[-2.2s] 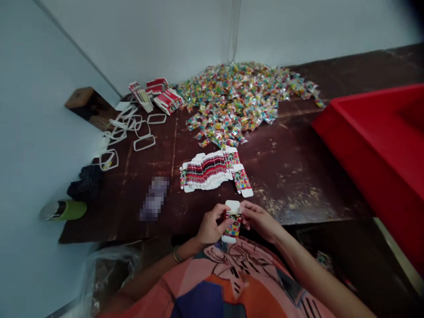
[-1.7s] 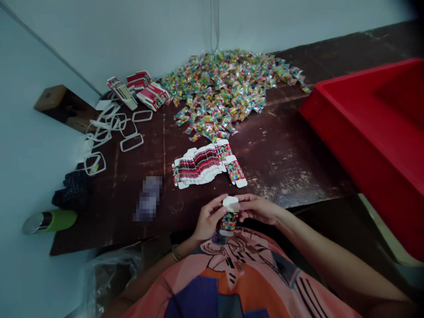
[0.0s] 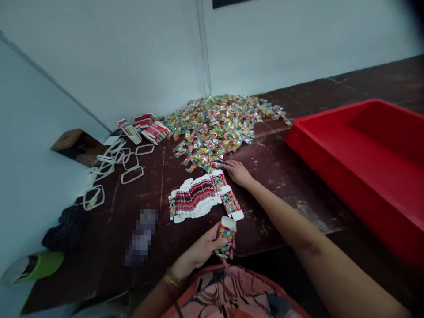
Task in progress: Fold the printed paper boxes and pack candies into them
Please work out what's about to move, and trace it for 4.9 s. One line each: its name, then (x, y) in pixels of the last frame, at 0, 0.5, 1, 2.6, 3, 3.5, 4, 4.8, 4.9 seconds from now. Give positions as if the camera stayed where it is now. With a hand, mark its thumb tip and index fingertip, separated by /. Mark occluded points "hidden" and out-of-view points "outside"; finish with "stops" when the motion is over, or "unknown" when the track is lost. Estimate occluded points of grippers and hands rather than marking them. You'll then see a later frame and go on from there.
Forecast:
colorful printed paper box: (226, 237) (224, 232) (218, 232) hidden hidden hidden hidden hidden hidden
colorful printed paper box: (231, 202) (231, 202) (231, 202) (217, 220) (222, 244) (220, 252) (219, 259) (219, 264) (215, 264)
small wrapped candy: (217, 165) (229, 208) hidden hidden hidden hidden hidden hidden hidden
small wrapped candy: hidden hidden hidden hidden hidden hidden hidden (220, 166) (235, 172)
left hand: (226, 243)/(229, 233) (228, 237)/(228, 223) (221, 239)/(226, 230) (217, 228)/(224, 222) (235, 267)/(233, 264) unknown
right hand: (231, 171)/(225, 167) (226, 224)/(230, 219) (223, 231)/(217, 232) (231, 234)/(222, 226) (226, 247)/(225, 247) unknown

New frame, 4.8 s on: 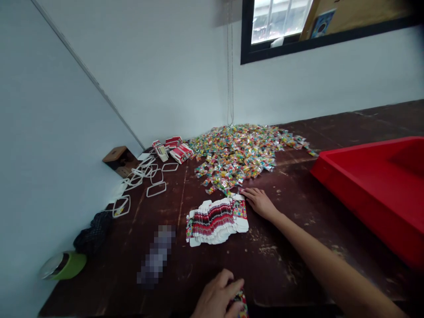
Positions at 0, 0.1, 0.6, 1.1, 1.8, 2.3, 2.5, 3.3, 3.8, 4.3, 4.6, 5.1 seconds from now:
colorful printed paper box: (240, 304) (236, 302) (231, 260) (240, 273) (240, 262) (238, 267) (236, 271) hidden hidden hidden hidden hidden
colorful printed paper box: hidden hidden (241, 212) (241, 212) (241, 212) (241, 212) (241, 212) (239, 208) (242, 261) (246, 279) (247, 286) (240, 295)
small wrapped candy: (241, 190) (257, 198) (254, 297) (243, 254) hidden hidden hidden hidden hidden hidden hidden hidden
left hand: (242, 311)/(248, 287) (234, 303)/(238, 284) (235, 264)/(233, 252) (248, 286)/(248, 260) (240, 262)/(246, 260) (239, 268)/(244, 255) (237, 261)/(241, 253) (241, 256)/(247, 257) (249, 276)/(252, 271) (254, 274)/(248, 279) (247, 282)/(242, 268) (239, 284)/(239, 283)
right hand: (248, 197)/(241, 191) (262, 211)/(256, 201) (263, 292)/(259, 289) (246, 251)/(243, 253) (243, 264)/(235, 259) (242, 251)/(239, 252) (243, 262)/(234, 255) (240, 210)/(235, 205) (246, 260)/(242, 249) (251, 270)/(248, 266) (255, 273)/(251, 273) (247, 287)/(243, 281)

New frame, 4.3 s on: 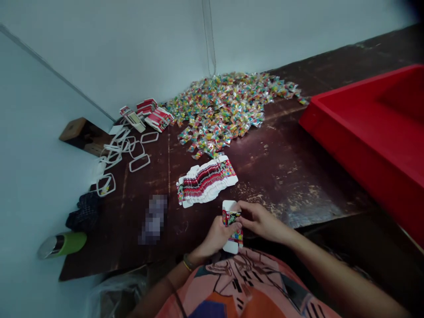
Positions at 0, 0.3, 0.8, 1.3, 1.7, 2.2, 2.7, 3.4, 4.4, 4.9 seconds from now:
colorful printed paper box: (233, 226) (234, 230) (228, 238) (220, 245) (215, 238) (194, 213) (232, 211) (229, 214) (325, 269) hidden
small wrapped candy: hidden hidden hidden hidden hidden (248, 164) (233, 201) hidden hidden hidden
left hand: (240, 221)/(235, 225) (234, 227)/(229, 218) (227, 231)/(227, 229) (216, 237)/(220, 216) (218, 234)/(221, 222) (198, 212)/(200, 206) (241, 219)/(237, 204) (226, 204)/(236, 208) (234, 215)/(240, 208) (221, 206)/(230, 204)
right hand: (237, 219)/(234, 216) (241, 219)/(238, 220) (234, 231)/(231, 227) (220, 231)/(215, 233) (222, 178)/(215, 177) (249, 168)/(244, 165) (234, 201)/(233, 200) (238, 208)/(236, 204) (294, 247)/(287, 249) (228, 171)/(223, 169)

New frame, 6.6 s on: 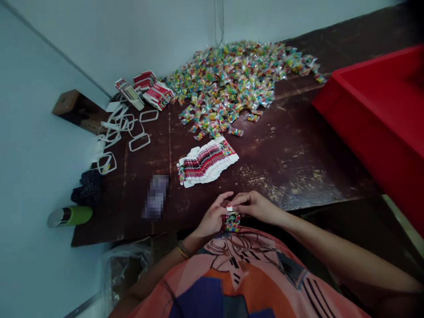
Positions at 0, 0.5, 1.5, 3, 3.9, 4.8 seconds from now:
colorful printed paper box: (232, 220) (227, 213) (230, 195) (225, 198) (224, 191) (229, 197)
small wrapped candy: (236, 132) (235, 130) (236, 187) hidden hidden hidden
left hand: (229, 213)/(232, 195) (224, 213)/(233, 197) (236, 203)/(235, 192) (224, 190)/(230, 193) (226, 186)/(234, 180) (225, 184)/(238, 197)
right hand: (232, 208)/(226, 209) (237, 140)/(234, 133) (243, 188)/(237, 187) (233, 186)/(226, 187) (229, 179)/(223, 179) (230, 184)/(230, 189)

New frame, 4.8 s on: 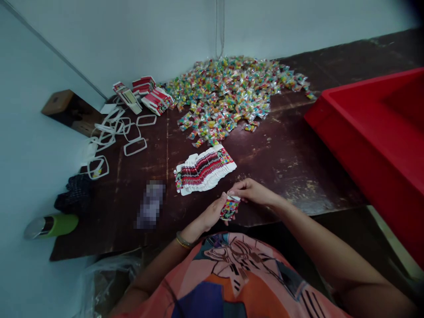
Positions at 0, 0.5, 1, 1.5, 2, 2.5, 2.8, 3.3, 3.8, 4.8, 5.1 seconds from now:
colorful printed paper box: hidden hidden hidden (224, 157) (224, 157) (226, 157) (246, 167) (228, 196) (222, 208) (222, 211) (224, 224)
fanned stack of flat printed boxes: (204, 170) (204, 170) (204, 170) (204, 170) (204, 170) (207, 167) (226, 169) stops
left hand: (225, 193)/(237, 206) (225, 199)/(235, 197) (228, 205)/(234, 201) (236, 203)/(240, 191) (228, 195)/(233, 192) (203, 178)/(202, 168) (224, 176)/(225, 163) (234, 196)/(237, 190) (227, 210)/(230, 200) (231, 207)/(230, 192) (237, 230)/(240, 228)
right hand: (230, 193)/(229, 199) (229, 195)/(224, 194) (235, 203)/(225, 200) (245, 199)/(238, 193) (234, 174)/(228, 161) (228, 161)/(229, 156) (243, 166)/(246, 158) (240, 188)/(240, 186) (229, 199)/(223, 190) (225, 203)/(225, 200) (230, 216)/(231, 220)

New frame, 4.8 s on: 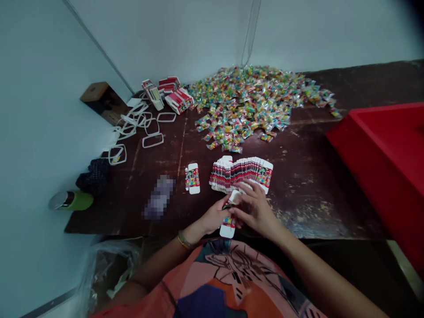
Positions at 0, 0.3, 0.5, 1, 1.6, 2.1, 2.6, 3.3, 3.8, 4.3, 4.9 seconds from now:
colorful printed paper box: (230, 215) (233, 227) (232, 220) (233, 224) (232, 233) (225, 235) (226, 234) (209, 231) (215, 205) (220, 210) (224, 216)
small wrapped candy: (235, 149) (235, 149) (235, 149) (235, 149) (235, 149) (235, 149) (235, 149) (230, 150) (224, 186) hidden hidden
left hand: (239, 212)/(239, 198) (243, 236)/(246, 235) (243, 224)/(237, 226) (235, 225)/(232, 220) (234, 219)/(240, 225) (227, 220)/(233, 218) (229, 231)/(237, 222) (208, 233)/(211, 226) (220, 214)/(223, 202) (219, 199)/(230, 205) (227, 212)/(233, 206)
right hand: (233, 208)/(233, 205) (238, 221)/(238, 226) (238, 216)/(237, 219) (242, 217)/(245, 217) (236, 228)/(236, 222) (225, 219)/(223, 220) (233, 225)/(224, 224) (236, 154)/(230, 148) (222, 192)/(226, 188) (230, 204)/(226, 198) (230, 209)/(221, 201)

